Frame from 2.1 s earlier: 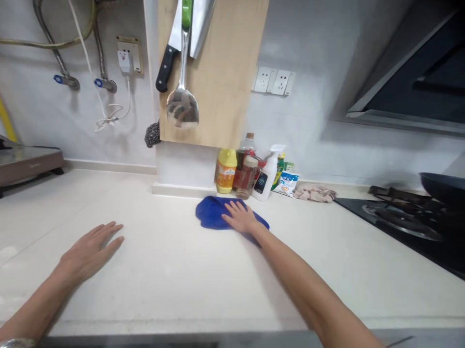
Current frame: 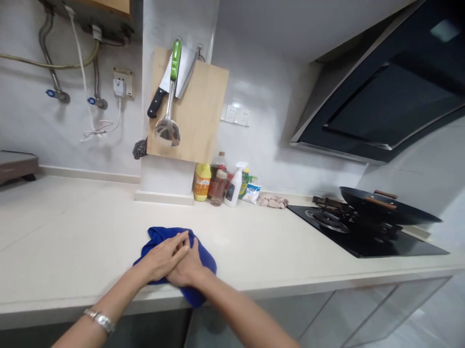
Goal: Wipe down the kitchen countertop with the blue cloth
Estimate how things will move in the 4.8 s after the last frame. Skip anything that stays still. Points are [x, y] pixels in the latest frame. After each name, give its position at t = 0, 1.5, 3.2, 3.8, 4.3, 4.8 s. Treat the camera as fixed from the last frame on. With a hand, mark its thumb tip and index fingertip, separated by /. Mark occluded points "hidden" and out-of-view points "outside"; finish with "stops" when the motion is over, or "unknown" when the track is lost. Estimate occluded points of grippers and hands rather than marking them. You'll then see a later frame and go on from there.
blue cloth: [177, 260] [167, 246] [28, 242] [78, 215] [91, 212] [113, 231]
left hand: [186, 247]/[188, 233] [149, 202]/[150, 196] [81, 223]/[60, 218] [113, 203]/[101, 198] [120, 206]/[116, 201] [145, 225]/[139, 216]
right hand: [159, 270]/[166, 240] [200, 237]/[200, 229] [208, 246]/[204, 247] [206, 243]/[202, 245] [207, 241]/[203, 243] [210, 242]/[204, 244]

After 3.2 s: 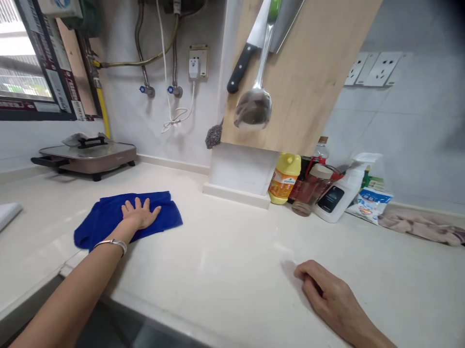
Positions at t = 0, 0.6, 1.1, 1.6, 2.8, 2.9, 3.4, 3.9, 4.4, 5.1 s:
blue cloth: [128, 217] [159, 196] [168, 196] [185, 221] [255, 300] [232, 294] [130, 253] [112, 257] [92, 261] [247, 254]
left hand: [160, 206]/[147, 199] [184, 189]/[175, 183] [190, 193]/[186, 187] [214, 222]/[208, 208] [290, 313]/[276, 273] [260, 297]/[253, 264] [154, 248]/[156, 229] unknown
right hand: [307, 280]/[299, 280] [304, 275]/[297, 277] [307, 273]/[299, 275] [311, 276]/[301, 276] [340, 265]/[331, 261] [337, 266]/[330, 263] [331, 272]/[327, 267] [333, 265]/[327, 262] [328, 271]/[317, 267] [364, 270]/[349, 263]

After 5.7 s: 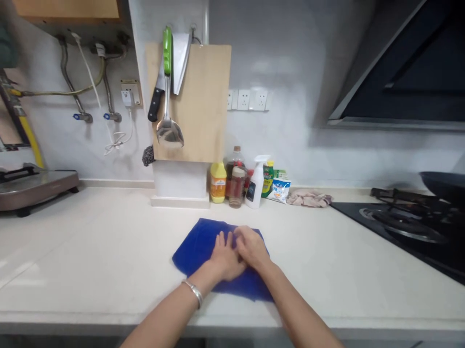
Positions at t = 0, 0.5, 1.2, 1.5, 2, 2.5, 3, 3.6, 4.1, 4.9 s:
blue cloth: [222, 257] [225, 258] [226, 271] [209, 268] [202, 267] [211, 261] [214, 273] [232, 264] [250, 284] [300, 247]
left hand: [249, 260]/[243, 239] [157, 231]/[162, 225] [175, 262]/[184, 261] [173, 258]/[179, 267] [173, 245]/[166, 262] [178, 255]/[172, 260] [178, 253]/[170, 270] [180, 256]/[190, 246] [171, 245]/[174, 232] unknown
right hand: [241, 238]/[233, 234] [226, 254]/[222, 239] [197, 291]/[196, 289] [205, 236]/[209, 237] [233, 256]/[234, 256] [235, 280]/[230, 280] [267, 244]/[272, 259] [244, 230]/[244, 218] [235, 280]/[229, 254] [274, 227]/[281, 221]

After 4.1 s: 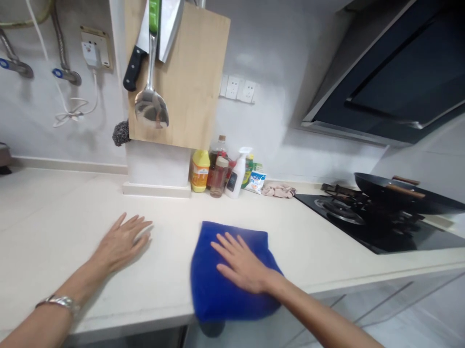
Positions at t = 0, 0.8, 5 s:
blue cloth: [233, 271] [272, 234] [323, 263]
right hand: [219, 268]/[212, 244] [251, 217]/[257, 212] [316, 249]/[326, 246]

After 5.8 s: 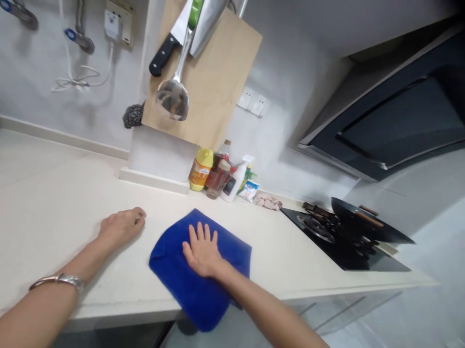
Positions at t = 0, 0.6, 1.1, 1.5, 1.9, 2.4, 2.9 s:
blue cloth: [202, 264] [172, 233] [172, 230] [172, 233] [171, 236] [141, 225] hidden
left hand: [141, 217]/[143, 218] [143, 219]/[141, 215] [143, 218]/[143, 214] [139, 221]/[143, 224] [111, 210]/[116, 208] [72, 220]/[68, 207] [57, 216]/[53, 205]
right hand: [183, 244]/[191, 226] [153, 219]/[155, 206] [172, 215]/[181, 206] [160, 223]/[165, 206] [156, 225]/[160, 211] [122, 216]/[132, 202] unknown

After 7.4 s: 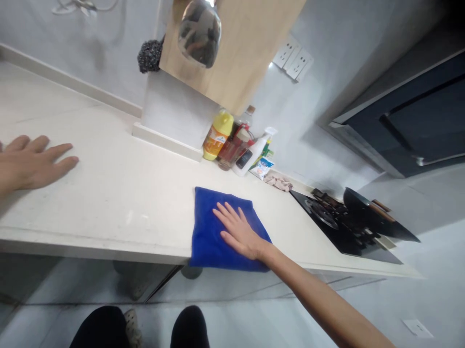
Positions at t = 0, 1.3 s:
blue cloth: [227, 230] [180, 181]
right hand: [216, 233]/[210, 210] [171, 174]/[171, 164]

